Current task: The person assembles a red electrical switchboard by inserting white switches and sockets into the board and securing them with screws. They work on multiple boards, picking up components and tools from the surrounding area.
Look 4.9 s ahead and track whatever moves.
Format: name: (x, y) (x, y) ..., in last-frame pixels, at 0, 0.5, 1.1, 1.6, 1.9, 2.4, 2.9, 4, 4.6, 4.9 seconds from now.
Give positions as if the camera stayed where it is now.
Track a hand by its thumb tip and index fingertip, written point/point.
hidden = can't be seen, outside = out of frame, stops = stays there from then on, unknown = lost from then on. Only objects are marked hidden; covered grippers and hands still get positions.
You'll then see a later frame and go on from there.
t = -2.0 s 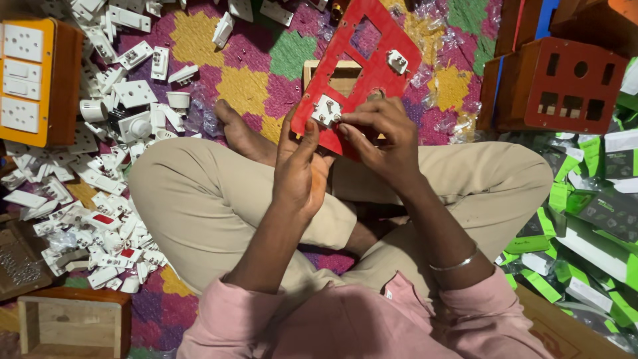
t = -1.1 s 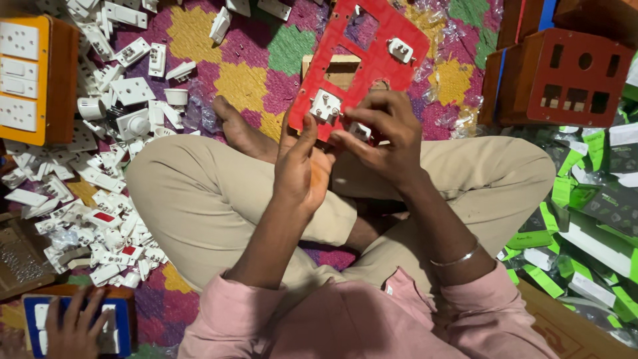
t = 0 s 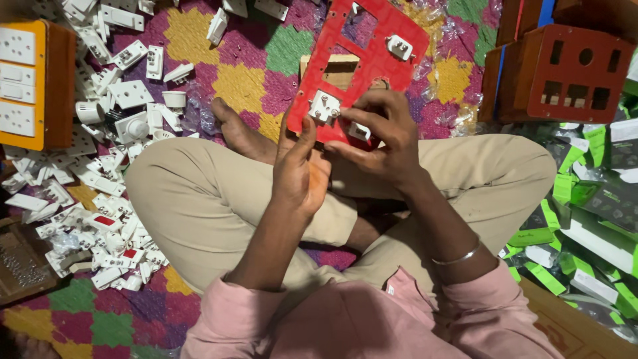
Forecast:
red switchboard faceplate: (359, 70) (357, 68) (354, 70) (348, 70) (333, 79) (294, 108) (299, 120) (354, 137) (351, 141) (349, 141)
left hand: (306, 121)/(309, 98) (306, 123)/(306, 100) (304, 120)/(308, 99) (301, 120)/(304, 101) (284, 128)/(285, 107) (244, 150)/(251, 123) (253, 158)/(263, 131) (359, 86)/(374, 101) (357, 92)/(361, 110) (354, 96)/(358, 115)
right hand: (334, 146)/(349, 112) (327, 152)/(349, 111) (322, 150)/(345, 111) (313, 152)/(333, 112) (366, 105)/(390, 85) outside outside (380, 97)/(380, 87) (372, 113)/(372, 100) (373, 113)/(370, 96)

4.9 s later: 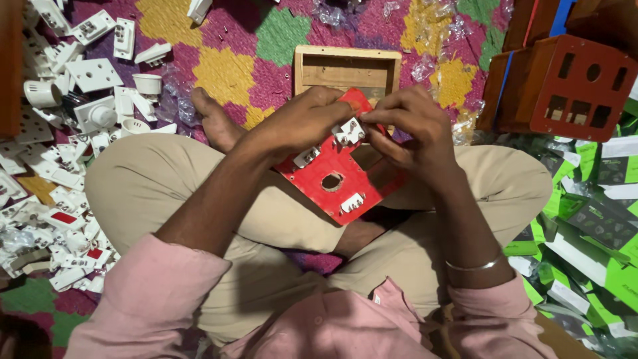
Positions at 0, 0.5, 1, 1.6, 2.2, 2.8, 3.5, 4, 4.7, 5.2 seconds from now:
red switchboard faceplate: (340, 160) (339, 161) (340, 161) (343, 163) (346, 161) (346, 162) (348, 161) (348, 163) (364, 103) (364, 102)
left hand: (349, 112)/(351, 131) (355, 105)/(353, 131) (351, 108)/(354, 128) (351, 107)/(357, 125) (356, 101)/(364, 123) (357, 102)/(359, 129) (360, 105)/(363, 129) (355, 103)/(362, 123) (286, 87)/(304, 79) (296, 101)/(316, 104)
right hand: (368, 132)/(367, 116) (371, 133)/(365, 118) (371, 132)/(367, 115) (371, 132)/(371, 117) (373, 132)/(374, 108) (363, 142)/(373, 124) (357, 160)/(372, 119) (355, 162)/(372, 117) (333, 166)/(363, 165) (320, 167)/(350, 171)

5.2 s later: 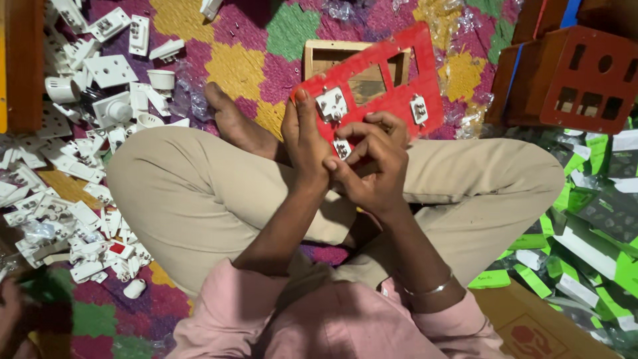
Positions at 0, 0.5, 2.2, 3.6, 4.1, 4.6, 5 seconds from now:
red switchboard faceplate: (369, 96) (368, 90) outside outside outside (379, 46) (401, 104)
white rocker switch: hidden hidden hidden (447, 94) (434, 109) (423, 110) (381, 140)
left hand: (301, 96)/(321, 99) (295, 88)/(316, 103) (206, 226)/(201, 198) (308, 80)/(300, 61) (320, 98)/(300, 37) (341, 125)/(350, 102) (343, 150)/(364, 119)
right hand: (326, 161)/(355, 164) (330, 165)/(358, 154) (333, 112)/(331, 99) (417, 108)/(489, 62) (408, 127)/(486, 89) (422, 131)/(437, 100) (394, 158)/(391, 138)

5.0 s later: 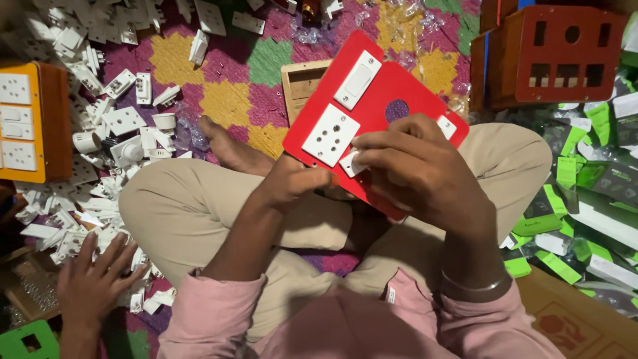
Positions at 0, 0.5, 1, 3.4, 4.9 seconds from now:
red switchboard faceplate: (376, 125) (369, 105) (367, 105) (259, 116) (255, 77)
white rocker switch: (353, 163) (353, 143) (354, 145) (259, 143) (257, 106)
left hand: (328, 175)/(345, 143) (343, 162)/(343, 136) (347, 166)/(349, 142) (216, 142)/(206, 108) (255, 122)/(229, 78)
right hand: (370, 177)/(360, 160) (364, 172)/(374, 131) (357, 174)/(371, 125) outside (402, 56)/(406, 46)

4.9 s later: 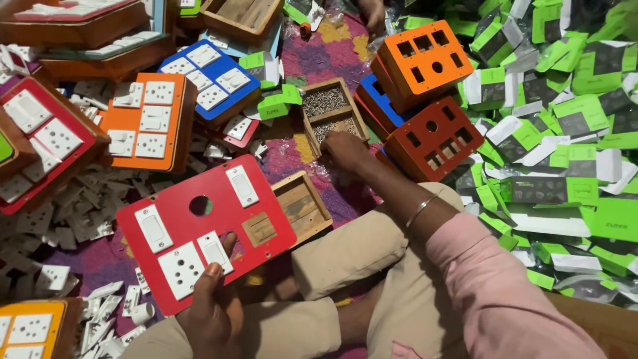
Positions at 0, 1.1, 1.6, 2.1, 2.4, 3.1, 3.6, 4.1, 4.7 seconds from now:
red switchboard faceplate: (206, 232) (201, 245) (218, 227) (235, 214) (248, 215) (288, 217) (294, 222) (304, 226) (297, 230)
white rocker switch: (214, 253) (210, 269) (226, 246) (242, 234) (254, 235) (296, 245) (302, 249) (310, 250) (303, 249)
small metal screw: hidden hidden hidden (317, 172) (318, 178) (301, 236) (301, 238) (310, 239) hidden
left hand: (215, 269)/(186, 240) (209, 283)/(182, 257) (228, 261)/(198, 235) (245, 247)/(225, 225) (252, 247)/(231, 224) (295, 258)/(293, 251) (305, 264)/(299, 249) (309, 265)/(301, 246) (301, 265)/(292, 244)
right hand: (326, 160)/(325, 152) (323, 102)/(324, 99) (327, 146)/(326, 136) (320, 175)/(320, 168) (323, 184)/(323, 176) (314, 237)/(311, 230) (317, 245)/(308, 236) (317, 245)/(316, 241) (310, 241)/(308, 236)

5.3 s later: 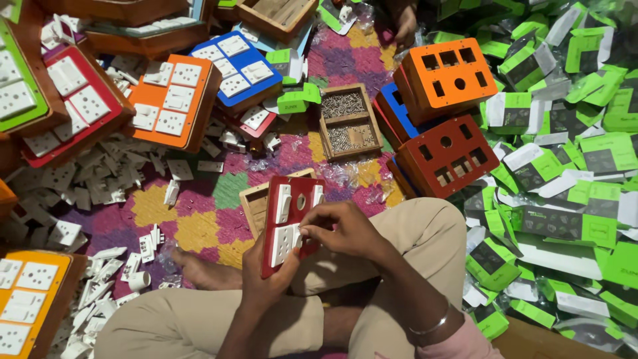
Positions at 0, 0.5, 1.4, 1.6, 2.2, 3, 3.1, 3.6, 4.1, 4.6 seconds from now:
red switchboard faceplate: (293, 219) (295, 219) (268, 213) (247, 211) (253, 205) (251, 201) (250, 198) (246, 187) (261, 185) (255, 194)
white rocker switch: (297, 237) (299, 239) (266, 230) (245, 231) (253, 226) (250, 220) (249, 216) (254, 208) (271, 210) (268, 215)
small metal screw: hidden hidden hidden hidden hidden hidden hidden (314, 212) (265, 247) (264, 242)
left hand: (293, 252)/(290, 231) (293, 251)/(291, 226) (263, 241)/(254, 219) (245, 247)/(231, 222) (246, 240)/(234, 221) (245, 232)/(239, 214) (246, 230)/(246, 211) (250, 225)/(246, 208) (265, 232)/(272, 226) (266, 235)/(253, 224)
right hand: (305, 233)/(304, 228) (304, 231)/(306, 224) (351, 146)/(354, 147) (348, 136)/(352, 133) (339, 107)/(335, 100) (340, 107)/(346, 101) (339, 114)/(341, 107) (323, 216)/(318, 204) (273, 247)/(267, 240) (276, 253)/(268, 245)

